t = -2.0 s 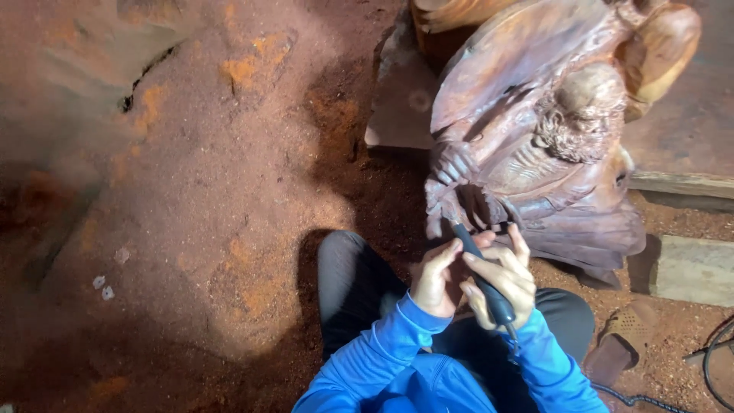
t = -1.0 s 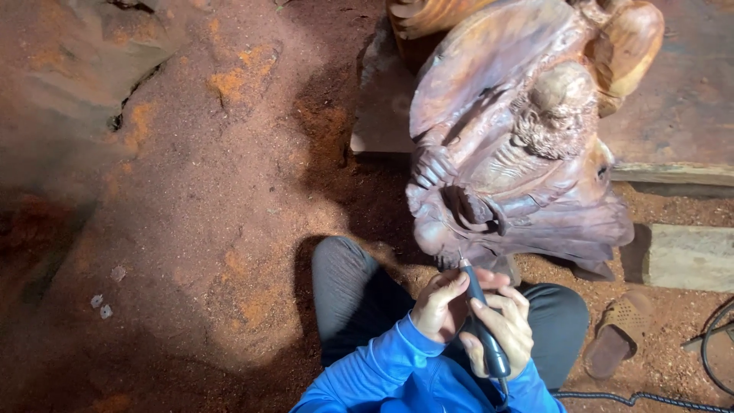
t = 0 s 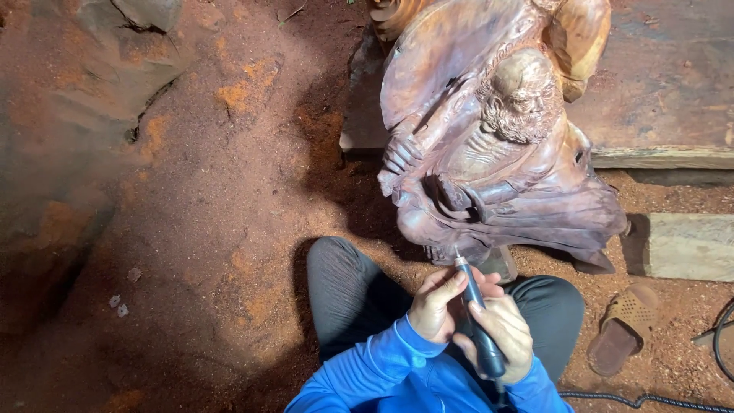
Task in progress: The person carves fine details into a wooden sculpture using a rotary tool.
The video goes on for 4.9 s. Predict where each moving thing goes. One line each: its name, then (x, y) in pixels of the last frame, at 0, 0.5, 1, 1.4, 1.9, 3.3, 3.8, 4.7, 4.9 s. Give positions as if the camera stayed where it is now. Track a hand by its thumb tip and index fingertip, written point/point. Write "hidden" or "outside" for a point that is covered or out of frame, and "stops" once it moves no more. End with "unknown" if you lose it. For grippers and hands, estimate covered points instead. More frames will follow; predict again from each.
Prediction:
black corded rotary carving tool: (477, 314) (501, 281) (482, 295) (414, 244) (409, 228) (416, 223) stops
left hand: (463, 277)/(478, 283) (493, 262)/(513, 255) (411, 302)/(419, 299) (409, 227)/(406, 225) (411, 211)/(409, 220) (417, 210)/(415, 211) stops
right hand: (454, 337)/(468, 306) (496, 304)/(511, 261) (470, 317)/(491, 270) (399, 263)/(430, 225) (393, 243)/(427, 203) (411, 242)/(428, 195) (412, 245)/(432, 200) stops

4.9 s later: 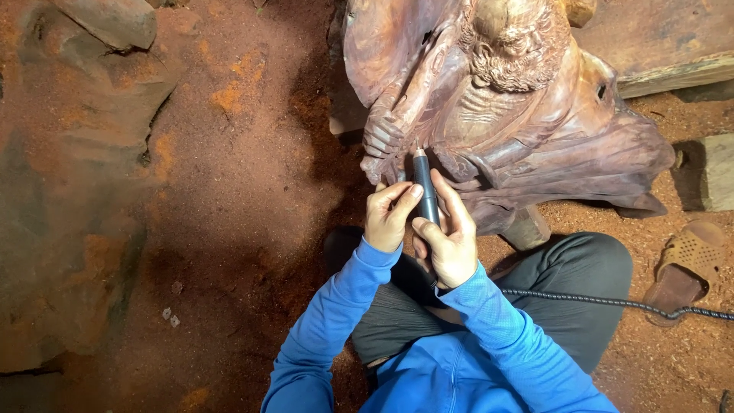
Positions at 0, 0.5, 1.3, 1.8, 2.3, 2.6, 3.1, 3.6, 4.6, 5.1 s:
black corded rotary carving tool: (427, 201) (424, 199) (411, 205) (413, 205) (413, 205) (413, 206) (414, 205) (414, 208) (418, 212) (419, 214)
left hand: (425, 189)/(425, 189) (429, 191)/(429, 187) (411, 197)/(414, 196) (412, 197)/(416, 193) (410, 198)/(415, 196) (412, 198)/(416, 197) (411, 202)/(418, 192) (412, 207)/(416, 200) (415, 205)/(416, 202) (418, 204)/(416, 207)
right hand: (419, 222)/(437, 172) (415, 218)/(436, 171) (395, 226)/(423, 175) (397, 226)/(426, 177) (398, 225)/(426, 177) (399, 225)/(431, 176) (400, 224)/(421, 180) (397, 231)/(414, 184) (410, 235)/(423, 183) (412, 235)/(424, 186)

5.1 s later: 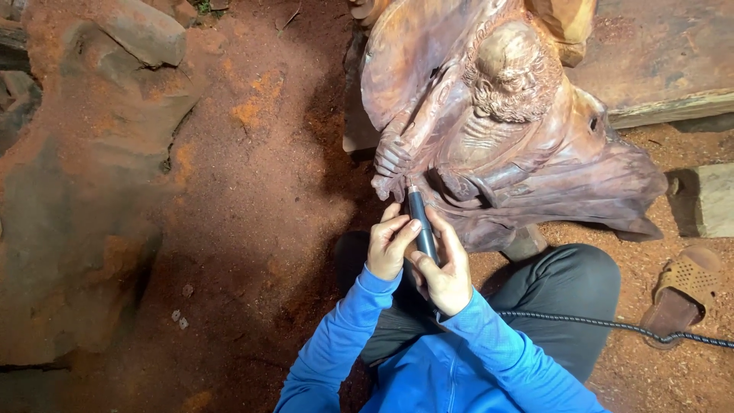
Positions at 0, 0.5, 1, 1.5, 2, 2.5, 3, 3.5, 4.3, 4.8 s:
black corded rotary carving tool: (423, 235) (422, 238) (422, 239) (433, 254) (432, 243) (459, 224) (466, 209) (464, 192) stops
left hand: (423, 226)/(421, 229) (422, 224)/(421, 235) (420, 229)/(419, 229) (424, 239)/(424, 235) (421, 231)/(417, 224) (452, 224)/(461, 222) (451, 210)/(467, 209) (445, 200)/(469, 191) stops
right hand: (416, 255)/(429, 210) (413, 256)/(431, 212) (412, 261)/(429, 216) (421, 279)/(436, 233) (424, 266)/(434, 217) (473, 242)/(462, 220) (479, 230)/(465, 206) (490, 212)/(462, 182) stops

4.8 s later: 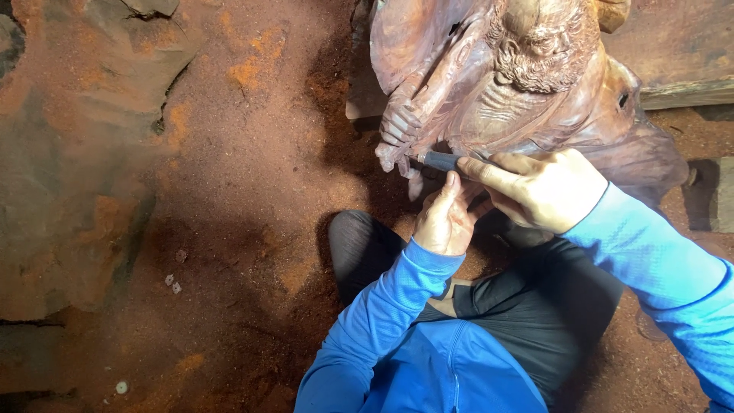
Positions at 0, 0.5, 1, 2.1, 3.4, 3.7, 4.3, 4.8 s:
black corded rotary carving tool: (468, 168) (466, 170) (466, 172) (464, 179) (468, 179) (463, 209) (454, 203) (441, 227)
left hand: (449, 176)/(476, 163) (450, 178)/(472, 168) (449, 182)/(473, 172) (450, 191)/(467, 180) (457, 190)/(473, 181) (457, 200)/(464, 214) (443, 197)/(454, 194) (430, 217)/(442, 215)
right hand: (495, 191)/(465, 155) (496, 190)/(463, 157) (491, 195)/(460, 161) (490, 198)/(459, 168) (497, 200)/(468, 169) (465, 240)/(466, 192) (454, 232)/(450, 180) (438, 253)/(441, 200)

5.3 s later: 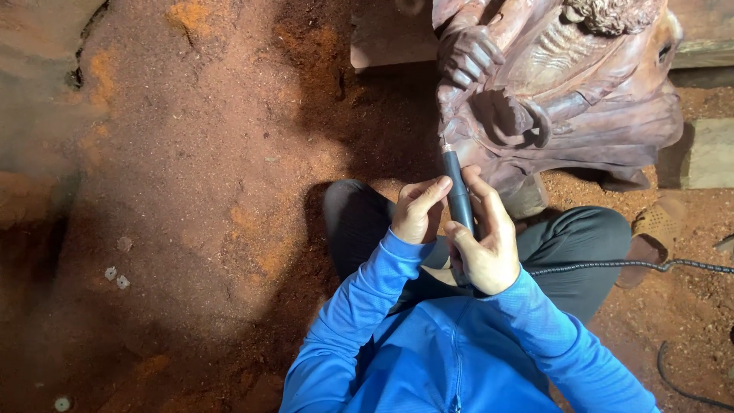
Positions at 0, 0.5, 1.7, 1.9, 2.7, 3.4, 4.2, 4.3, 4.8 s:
black corded rotary carving tool: (459, 202) (449, 207) (429, 205) (428, 202) (424, 200) (418, 195) stops
left hand: (448, 182)/(454, 196) (440, 186)/(443, 203) (434, 172)/(438, 194) (427, 178)/(426, 194) (435, 178)/(428, 183) (433, 178)/(435, 177) (431, 167)/(429, 173) (432, 169)/(429, 172) (420, 170)/(426, 174)
right hand: (454, 222)/(468, 171) (439, 230)/(465, 181) (414, 225)/(448, 180) (410, 223)/(449, 179) (401, 225)/(444, 183) (393, 209)/(397, 201) (391, 200)/(394, 193) (390, 201)/(394, 197) (389, 214)/(394, 209)

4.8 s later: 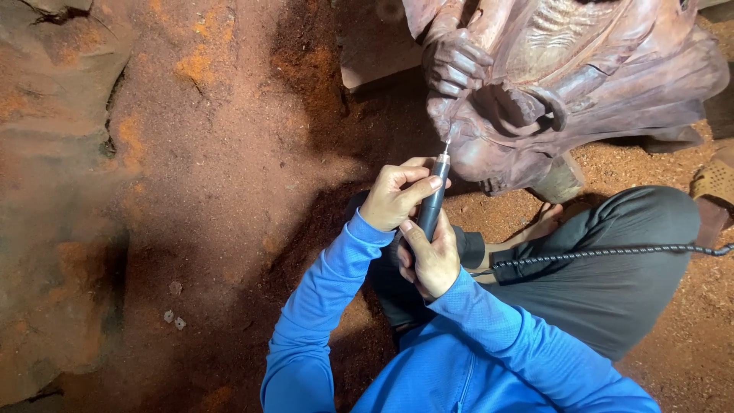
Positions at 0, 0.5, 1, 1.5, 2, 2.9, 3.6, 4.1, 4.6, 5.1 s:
black corded rotary carving tool: (431, 203) (560, 233) (587, 203) (637, 194) (603, 192) (618, 184) (495, 185) (452, 180) (456, 193) (468, 205)
left hand: (434, 181)/(442, 184) (407, 213)/(431, 222) (474, 280)/(478, 274) (457, 221)/(458, 181) (364, 152)/(371, 154) (469, 233)/(466, 199) (459, 167)/(481, 114) (390, 149)/(412, 131) (401, 150)/(428, 143) (413, 160)/(435, 156)
right hand: (410, 228)/(415, 223) (528, 253)/(528, 244) (565, 207)/(566, 208) (611, 198)/(611, 202) (584, 199)/(585, 206) (596, 190)/(594, 197) (502, 222)/(501, 152) (477, 225)/(427, 150) (482, 238)/(428, 159) (494, 253)/(441, 168)

